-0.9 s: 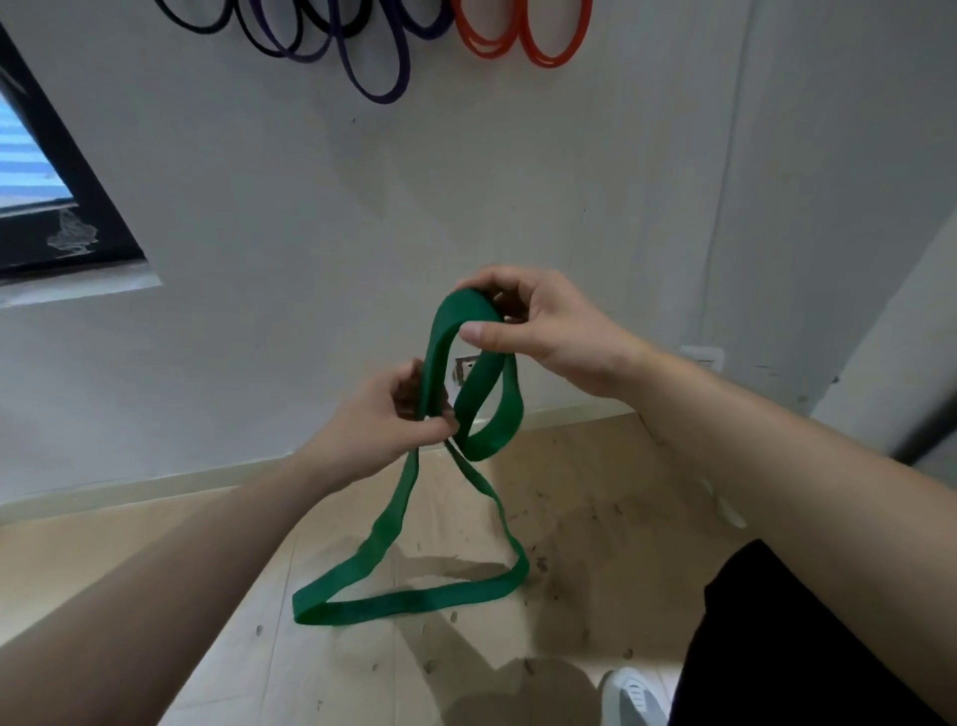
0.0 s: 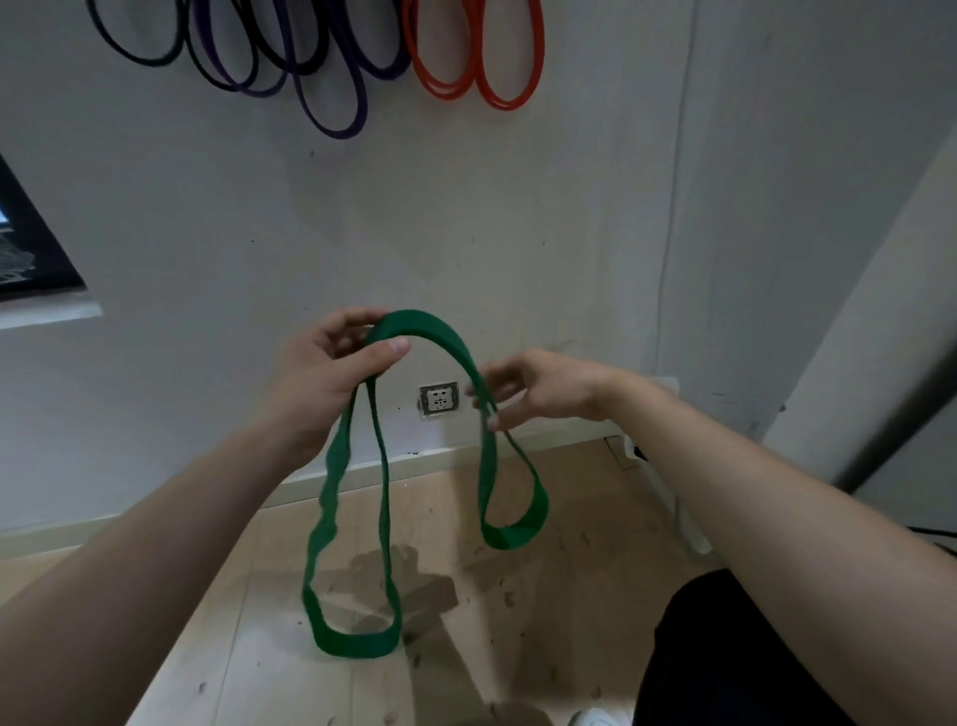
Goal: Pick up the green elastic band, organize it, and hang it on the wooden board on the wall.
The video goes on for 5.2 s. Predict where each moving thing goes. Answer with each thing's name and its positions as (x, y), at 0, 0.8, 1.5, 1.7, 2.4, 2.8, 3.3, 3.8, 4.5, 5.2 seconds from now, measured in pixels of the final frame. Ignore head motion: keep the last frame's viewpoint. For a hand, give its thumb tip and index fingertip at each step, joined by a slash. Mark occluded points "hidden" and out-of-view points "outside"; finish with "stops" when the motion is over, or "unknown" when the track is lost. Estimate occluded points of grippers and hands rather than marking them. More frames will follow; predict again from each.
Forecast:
green elastic band: (392, 332) (423, 338) (417, 362) (402, 362) (408, 378) (431, 395) (422, 422) (389, 420) (397, 388) (393, 374)
left hand: (403, 350)/(398, 320) (430, 461)/(420, 430) (425, 385)/(424, 352) (411, 383)/(402, 341) (411, 406)/(387, 337) (431, 430)/(406, 357) (454, 467)/(443, 442) (423, 435)/(421, 404) (425, 474)/(414, 446) (391, 402)/(393, 365)
right hand: (489, 422)/(467, 396) (459, 297)/(451, 273) (443, 411)/(430, 382) (416, 390)/(408, 366) (426, 398)/(382, 358) (437, 402)/(410, 388) (480, 318)/(460, 301) (466, 437)/(445, 362) (437, 358)/(434, 341) (459, 468)/(447, 436)

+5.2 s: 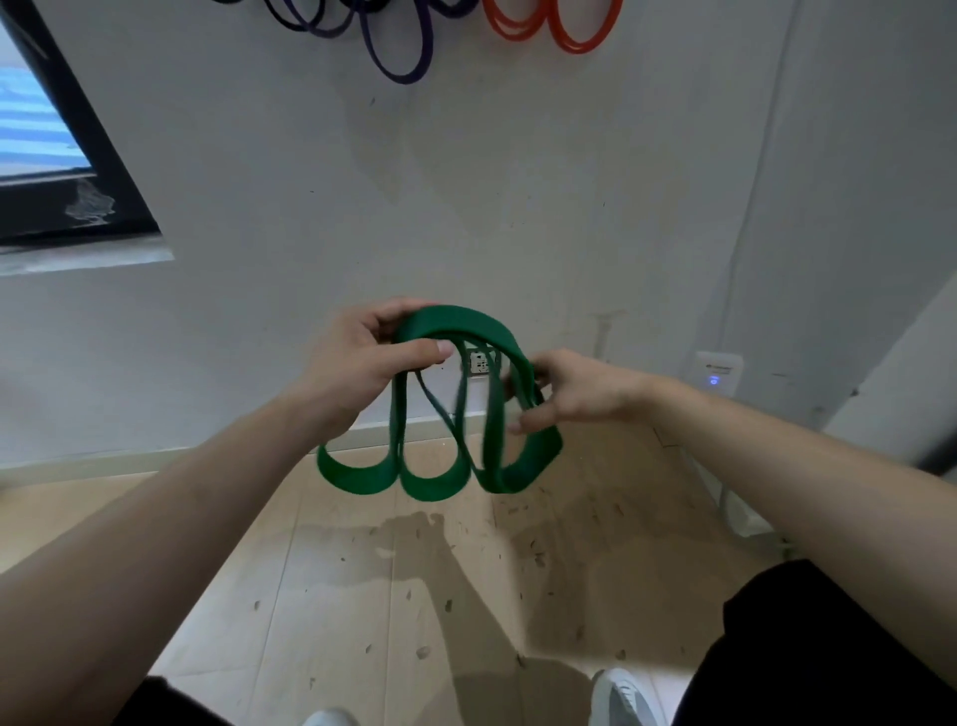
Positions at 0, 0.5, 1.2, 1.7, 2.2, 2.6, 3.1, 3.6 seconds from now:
green elastic band: (449, 326) (416, 315) (481, 258) outside outside outside outside outside
left hand: (447, 353)/(450, 316) (422, 332)/(425, 311) (451, 330)/(436, 289) (546, 3)/outside outside outside outside outside
right hand: (508, 425)/(496, 393) (453, 392)/(442, 350) (543, 247)/(536, 224) (660, 26)/(679, 14) outside outside outside outside

